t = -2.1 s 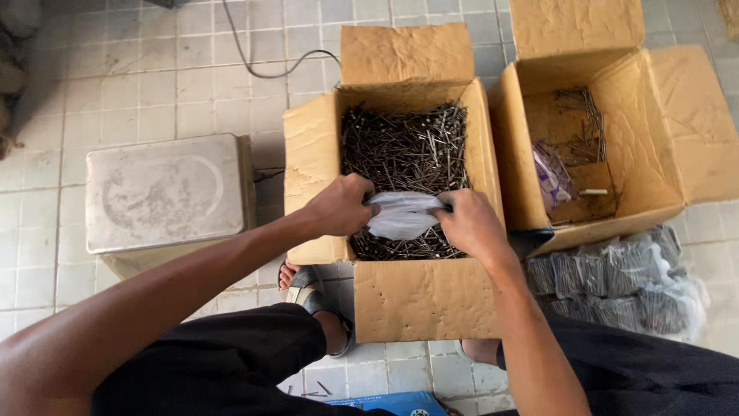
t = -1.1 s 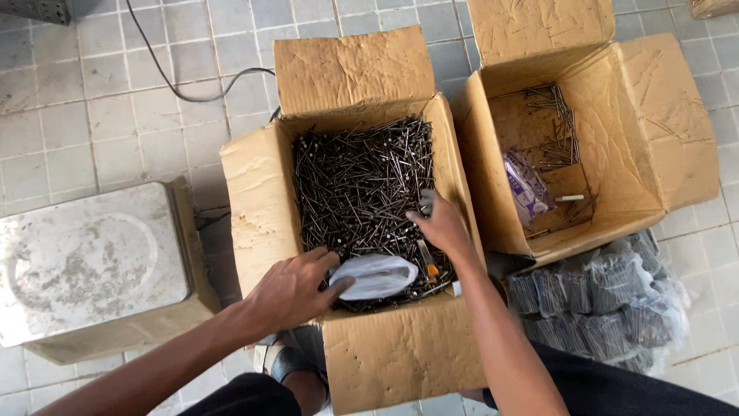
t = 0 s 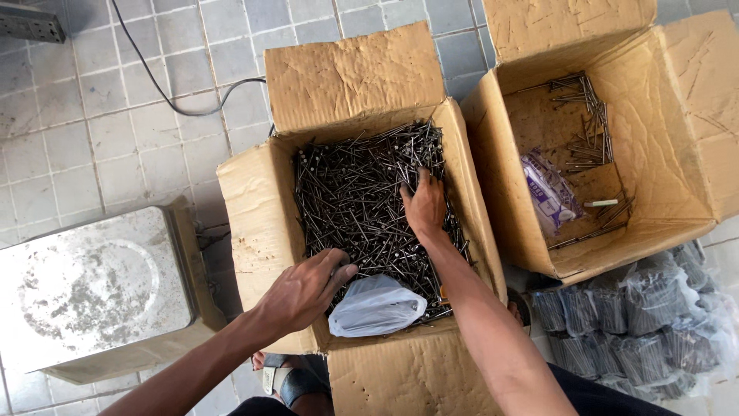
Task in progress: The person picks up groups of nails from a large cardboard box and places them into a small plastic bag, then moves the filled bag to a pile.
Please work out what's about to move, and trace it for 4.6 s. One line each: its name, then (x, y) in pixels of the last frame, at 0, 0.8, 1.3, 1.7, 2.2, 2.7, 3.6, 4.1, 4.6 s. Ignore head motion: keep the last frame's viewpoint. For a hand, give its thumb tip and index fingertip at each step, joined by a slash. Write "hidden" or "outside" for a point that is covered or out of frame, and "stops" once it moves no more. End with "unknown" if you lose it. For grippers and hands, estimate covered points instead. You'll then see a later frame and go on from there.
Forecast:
bunch of steel nails: hidden hidden hidden hidden (416, 171) (418, 169) (419, 170) (439, 177) (415, 196)
left hand: (352, 266)/(347, 270) (352, 261)/(345, 266) (349, 262)/(343, 266) (349, 262)/(342, 264) (349, 261)/(342, 265) (347, 260)/(338, 265) (347, 253)/(339, 259) (372, 199)/(368, 191) (420, 176)/(421, 175)
right hand: (403, 188)/(420, 172) (388, 194)/(418, 173) (404, 187)/(417, 172) (405, 188)/(417, 174) (407, 181)/(417, 174) (414, 181)/(420, 174) (422, 188)/(423, 178) (432, 186)/(431, 190) (406, 208)/(400, 193)

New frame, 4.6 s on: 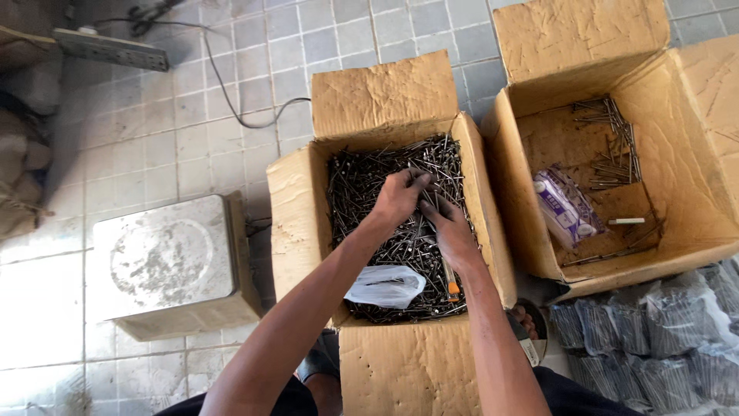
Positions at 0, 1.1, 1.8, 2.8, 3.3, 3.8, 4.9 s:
bunch of steel nails: (428, 196) (437, 211) (431, 214) (433, 209) (444, 206) (452, 197) (446, 205)
left hand: (432, 178)/(435, 179) (412, 185)/(409, 188) (425, 185)/(419, 191) (426, 200)/(417, 185) (425, 212)/(431, 196) (425, 192)/(446, 209) (409, 192)/(432, 199)
right hand: (419, 205)/(416, 194) (440, 203)/(441, 193) (427, 202)/(431, 192) (433, 203)/(427, 204) (449, 198)/(436, 201) (432, 184)/(431, 186) (449, 176)/(436, 193)

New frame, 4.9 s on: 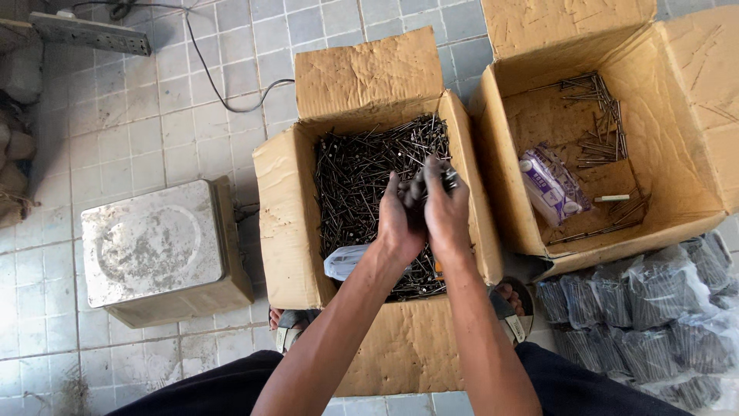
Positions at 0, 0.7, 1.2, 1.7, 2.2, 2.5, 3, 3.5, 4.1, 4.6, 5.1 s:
small translucent plastic bag: (350, 262) (350, 262) (349, 305) (332, 329) (352, 281) (352, 280) (356, 279) (356, 278) (358, 270) (365, 268) (367, 269)
bunch of steel nails: (430, 185) (427, 198) (399, 228) (380, 242) (355, 255) (359, 259) (365, 265) (370, 270) stops
left hand: (393, 174)/(416, 180) (387, 211)/(382, 207) (373, 244)/(365, 229) (379, 297)/(370, 279) (358, 231)/(350, 223) (362, 239)/(355, 232) (369, 242)/(359, 236) (345, 260)/(339, 258) (338, 270)/(336, 269) stops
right hand: (429, 154)/(417, 173) (418, 185)/(421, 175) (385, 227)/(387, 211) (371, 247)/(369, 221) (355, 269)/(353, 249) (387, 255)/(376, 245) (387, 251)/(391, 247) (423, 226)/(418, 212) (419, 254)/(414, 233) (419, 250)/(413, 237) (416, 248)/(416, 242)

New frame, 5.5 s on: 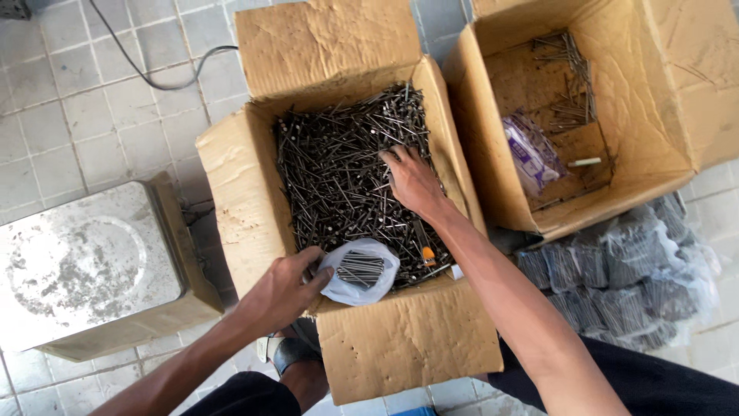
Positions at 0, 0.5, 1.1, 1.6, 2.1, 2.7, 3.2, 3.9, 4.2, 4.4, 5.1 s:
bunch of steel nails: hidden hidden (379, 168) (393, 158) (383, 179) (391, 168) (397, 162) (385, 217) (353, 259) (352, 268) hidden
left hand: (331, 274)/(326, 276) (329, 273)/(324, 276) (329, 270)/(324, 273) (340, 206)/(336, 199) (370, 163)/(370, 171) (354, 152)/(380, 179) (354, 146)/(388, 157) (360, 268)/(330, 247) (336, 260)/(328, 259) (330, 255)/(330, 257) (358, 261)/(341, 254)
right hand: (392, 176)/(378, 157) (384, 170)/(373, 166) (387, 170)/(379, 169) (404, 166)/(413, 161) (374, 183)/(373, 188) (396, 171)/(381, 168) (382, 171)/(376, 160) (370, 224)/(361, 205) (345, 269)/(339, 252) (348, 280)/(343, 268) (373, 260)/(398, 232)

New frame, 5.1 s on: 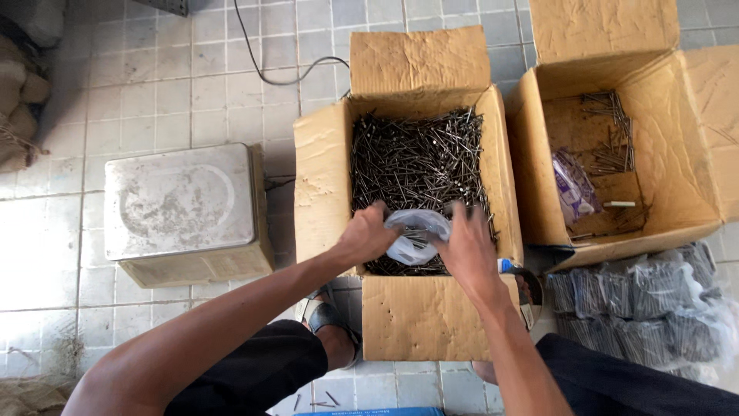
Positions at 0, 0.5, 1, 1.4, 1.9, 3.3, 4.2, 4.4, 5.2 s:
small translucent plastic bag: (415, 237) (402, 232) (250, 202) (145, 211) (120, 218) (169, 204) (425, 243) stops
left hand: (411, 231)/(396, 227) (374, 226)/(375, 226) (214, 193)/(218, 190) (109, 206)/(116, 199) (87, 210)/(95, 211) (132, 201)/(138, 197) (409, 234)/(405, 235) (408, 232)/(404, 234) (385, 217)/(384, 208)
right hand: (424, 233)/(449, 215) (435, 230)/(432, 229) (288, 192)/(294, 190) (181, 195)/(191, 202) (159, 201)/(171, 202) (220, 181)/(221, 181) (454, 235)/(456, 229) (455, 238)/(457, 232) (463, 238)/(464, 230)

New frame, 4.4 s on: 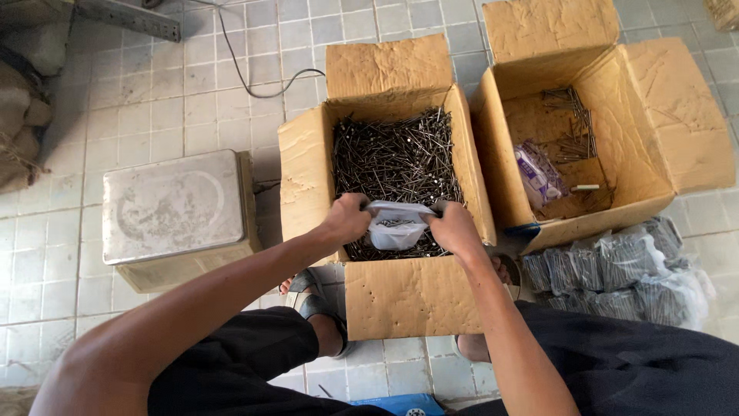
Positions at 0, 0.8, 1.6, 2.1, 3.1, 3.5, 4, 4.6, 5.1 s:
small translucent plastic bag: (396, 225) (392, 222) (394, 220) (400, 223) (401, 213) (400, 205) (404, 203) (401, 210) (397, 215)
left hand: (379, 215)/(377, 218) (356, 201)/(356, 193) (370, 194)/(361, 179) (365, 207)/(369, 191) (361, 189)/(375, 179) (375, 203)/(377, 182) (377, 224)/(377, 193) (370, 200)/(382, 192) (360, 180)/(372, 188)
right hand: (422, 218)/(426, 214) (427, 214)/(427, 207) (418, 218)/(432, 200) (443, 203)/(447, 200) (441, 185)/(441, 178) (443, 177)/(435, 176) (405, 210)/(412, 192) (418, 197)/(417, 200) (433, 173)/(419, 191)

